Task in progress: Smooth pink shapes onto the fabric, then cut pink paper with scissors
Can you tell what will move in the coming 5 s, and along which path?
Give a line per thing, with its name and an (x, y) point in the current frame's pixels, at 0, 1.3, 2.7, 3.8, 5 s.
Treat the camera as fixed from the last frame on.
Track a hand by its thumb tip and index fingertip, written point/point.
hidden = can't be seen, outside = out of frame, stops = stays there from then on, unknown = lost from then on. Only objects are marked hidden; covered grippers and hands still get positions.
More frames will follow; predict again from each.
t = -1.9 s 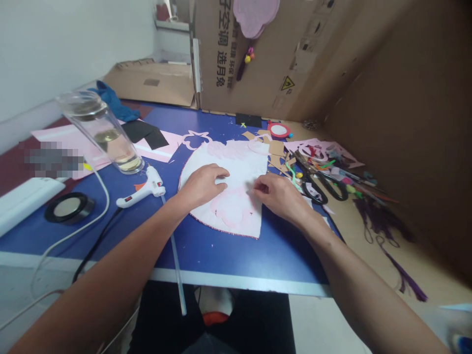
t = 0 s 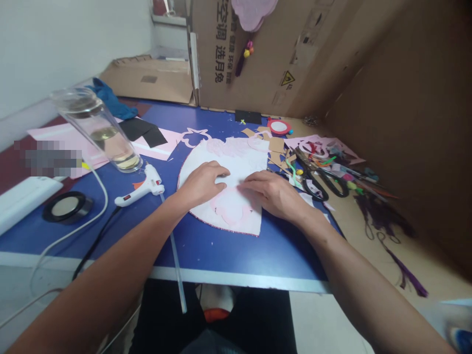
left hand: (221, 184)/(230, 178) (212, 182)/(226, 173) (217, 180)/(225, 175) (218, 179)/(225, 176) (216, 175)/(228, 172)
right hand: (253, 189)/(237, 191) (255, 186)/(243, 186) (254, 185)/(243, 187) (266, 180)/(251, 177) (265, 178)/(252, 176)

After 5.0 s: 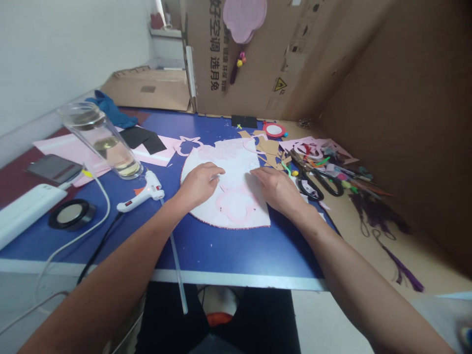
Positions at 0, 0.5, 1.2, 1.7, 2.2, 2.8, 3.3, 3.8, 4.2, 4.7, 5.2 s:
left hand: (214, 179)/(225, 175) (215, 181)/(227, 176) (215, 182)/(231, 176) (213, 185)/(232, 179) (214, 184)/(231, 178) (213, 171)/(220, 168) (216, 169)/(212, 167) (211, 174)/(213, 173) stops
right hand: (261, 180)/(249, 179) (255, 185)/(245, 185) (249, 188)/(243, 190) (249, 188)/(244, 191) (250, 189)/(240, 190) (263, 179)/(254, 178) (262, 178)/(254, 179) (261, 177)/(253, 179) (265, 176)/(255, 176) stops

